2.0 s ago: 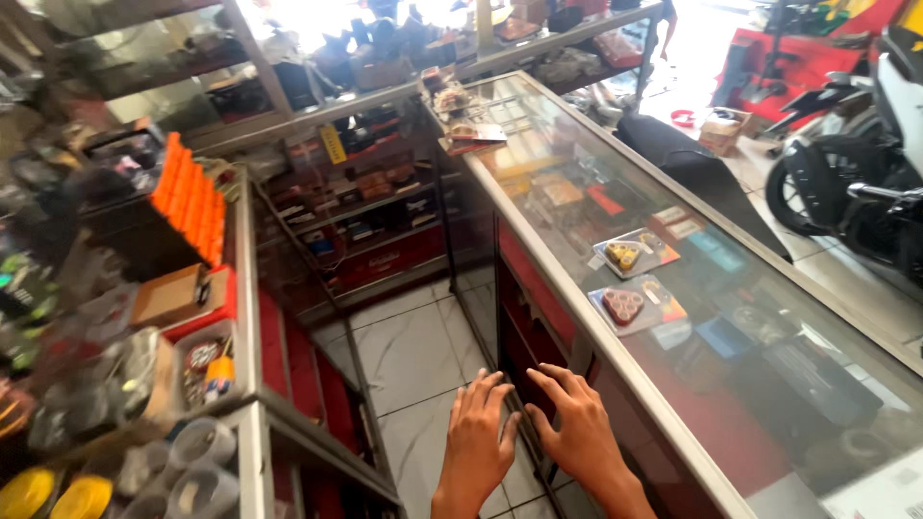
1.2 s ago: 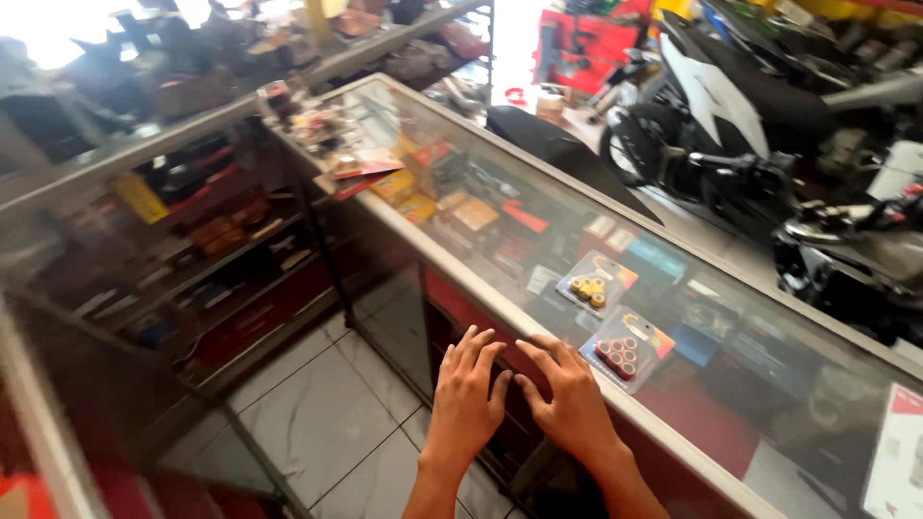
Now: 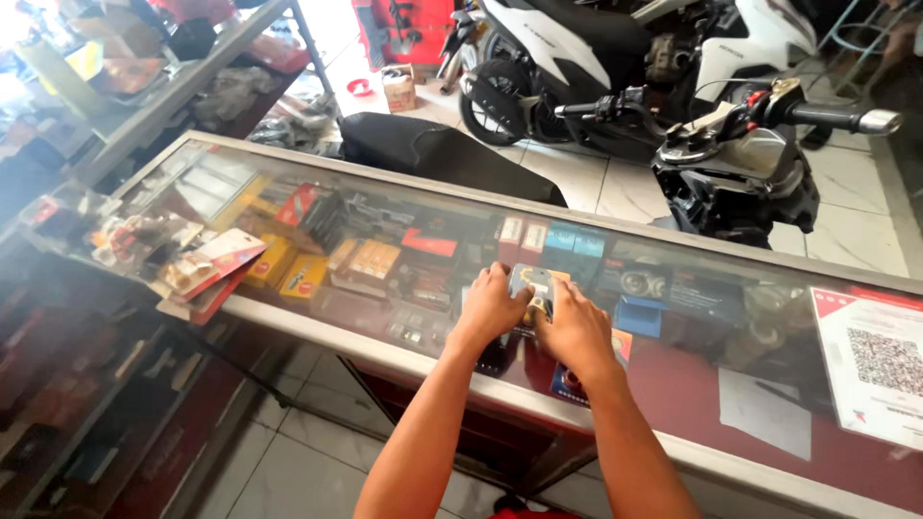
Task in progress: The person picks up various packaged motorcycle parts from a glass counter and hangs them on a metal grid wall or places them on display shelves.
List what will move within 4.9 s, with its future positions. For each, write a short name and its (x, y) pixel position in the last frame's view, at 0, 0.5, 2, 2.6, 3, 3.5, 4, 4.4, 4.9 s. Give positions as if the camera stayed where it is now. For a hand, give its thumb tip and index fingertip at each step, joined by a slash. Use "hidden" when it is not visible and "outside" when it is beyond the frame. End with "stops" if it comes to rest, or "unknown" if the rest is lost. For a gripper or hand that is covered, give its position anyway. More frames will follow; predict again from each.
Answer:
blister pack of yellow roller weights: (534, 294) (540, 277) outside outside hidden hidden hidden hidden hidden
left hand: (532, 290)/(505, 268) (546, 280)/(514, 258) outside outside outside unknown
right hand: (532, 308)/(556, 271) (549, 301)/(553, 263) outside outside outside outside unknown

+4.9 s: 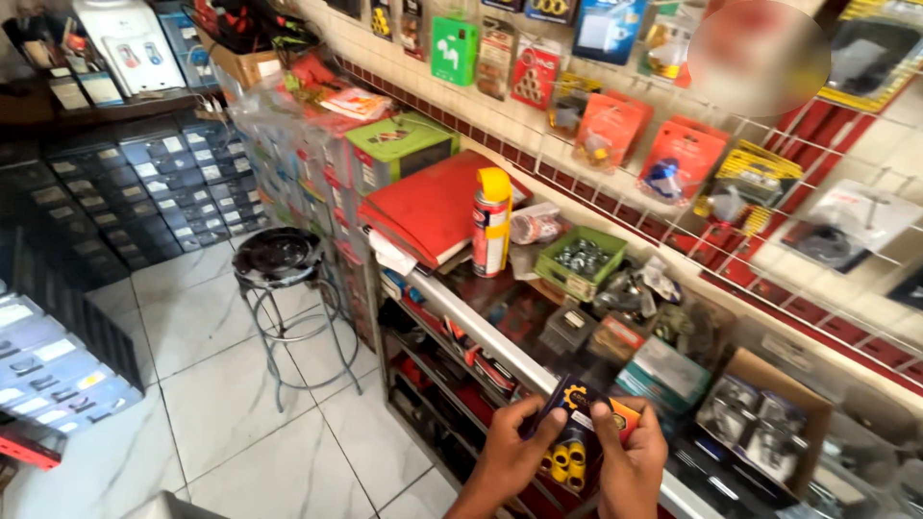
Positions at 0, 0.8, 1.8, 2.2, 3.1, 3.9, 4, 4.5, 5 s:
blister pack of yellow roller weights: (580, 435) (425, 313) (334, 220) (282, 194) (285, 154) (315, 121) (313, 113) (276, 15) outside
left hand: (563, 413)/(563, 421) (420, 285)/(417, 292) (327, 207)/(330, 212) (274, 178)/(281, 184) (277, 130)/(279, 136) (309, 94)/(310, 97) (309, 89)/(310, 94) outside outside
right hand: (601, 407)/(606, 411) (432, 292)/(432, 294) (336, 200)/(340, 207) (287, 175)/(292, 181) (300, 153)/(304, 151) (335, 129)/(344, 126) (330, 118)/(339, 113) (295, 21)/(299, 21) outside

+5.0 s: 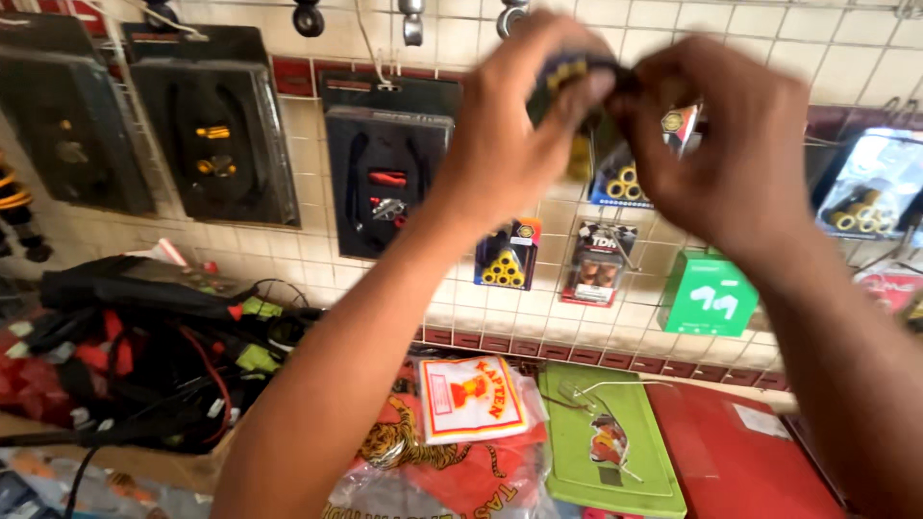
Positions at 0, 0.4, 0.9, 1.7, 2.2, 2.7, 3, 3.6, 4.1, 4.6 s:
blister pack of yellow roller weights: (584, 112) (597, 112) (654, 174) (699, 134) (696, 139) (697, 140) (692, 145) (662, 157) (656, 157) (655, 149)
left hand: (611, 82)/(591, 73) (629, 48)/(609, 32) (669, 133)/(667, 110) (715, 78)/(711, 72) (713, 80)/(708, 81) (715, 79)/(716, 77) (708, 80)/(711, 81) (670, 104)/(665, 98) (653, 108)/(644, 99) (653, 155)/(621, 104)
right hand: (636, 105)/(648, 97) (656, 78)/(664, 64) (695, 151)/(705, 126) (748, 90)/(749, 69) (746, 94)/(741, 79) (740, 95)/(735, 92) (739, 95)/(731, 94) (701, 115)/(698, 112) (694, 122)/(702, 96) (657, 186)/(709, 109)

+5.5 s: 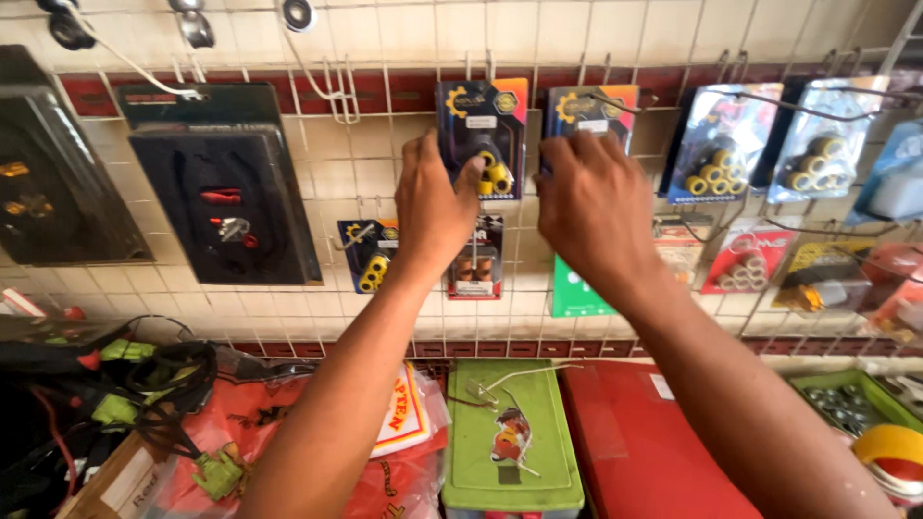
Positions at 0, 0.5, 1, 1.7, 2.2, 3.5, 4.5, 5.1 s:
left hand: (477, 160)/(438, 128) (432, 280)/(406, 259) (410, 288)/(359, 243) (433, 311)/(381, 264) (509, 295)/(482, 244) (608, 335)/(598, 287) (710, 308)/(700, 274) (698, 309)/(699, 271)
right hand: (543, 183)/(548, 150) (560, 284)/(555, 269) (460, 307)/(471, 248) (493, 331)/(512, 280) (552, 302)/(612, 243) (608, 336)/(649, 272) (748, 292)/(802, 250) (742, 291)/(809, 244)

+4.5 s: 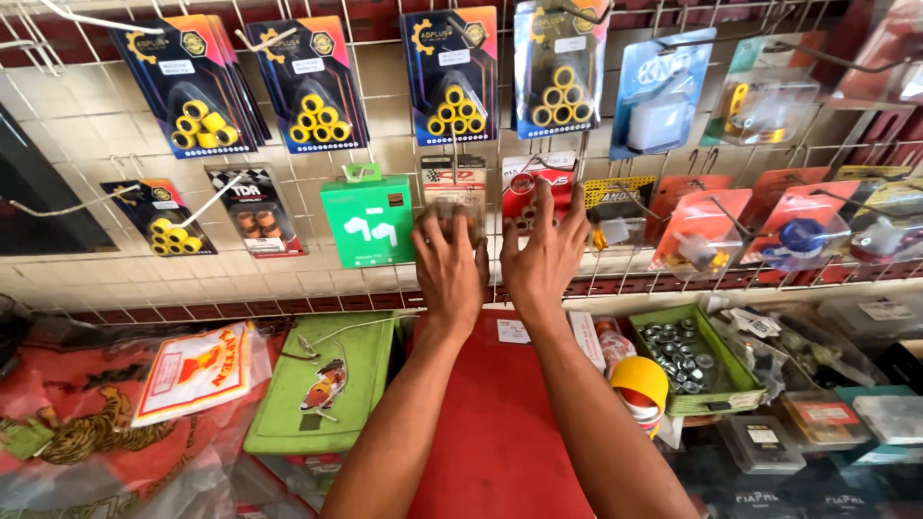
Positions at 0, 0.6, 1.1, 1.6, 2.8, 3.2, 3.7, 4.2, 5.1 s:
left hand: (480, 244)/(459, 209) (471, 246)/(458, 206) (421, 236)/(374, 197) (395, 243)/(337, 186) (403, 255)/(327, 200) (447, 275)/(411, 241) (618, 232)/(632, 193) (631, 226)/(643, 206) (641, 237)/(642, 196)
right hand: (511, 225)/(544, 178) (510, 225)/(551, 171) (470, 237)/(493, 197) (416, 258)/(430, 207) (422, 269)/(426, 213) (539, 285)/(548, 269) (632, 264)/(618, 225) (607, 269)/(599, 232) (627, 275)/(618, 226)

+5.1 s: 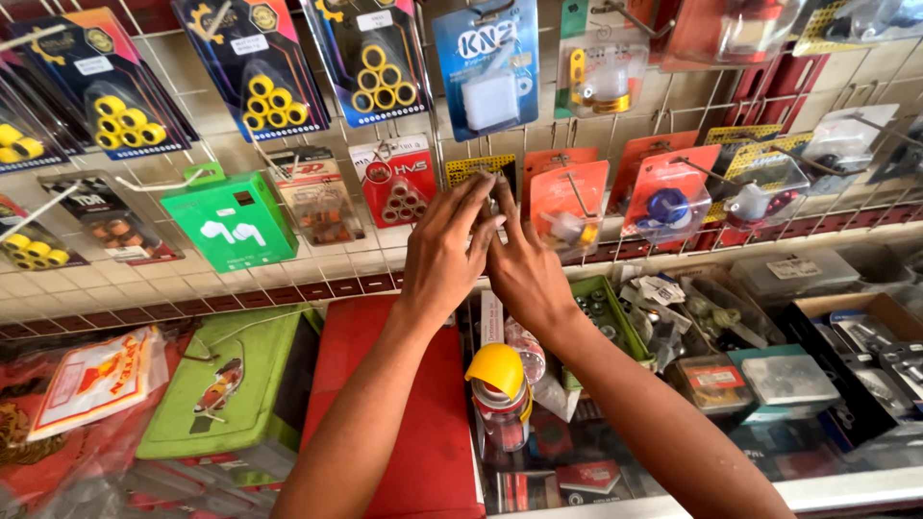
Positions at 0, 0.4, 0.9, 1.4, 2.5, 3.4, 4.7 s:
left hand: (497, 218)/(489, 174) (501, 222)/(478, 172) (491, 241)/(477, 192) (535, 271)/(519, 226) outside outside unknown
right hand: (506, 255)/(487, 204) (532, 285)/(517, 246) (592, 303)/(587, 279) (673, 356)/(685, 319) outside outside unknown

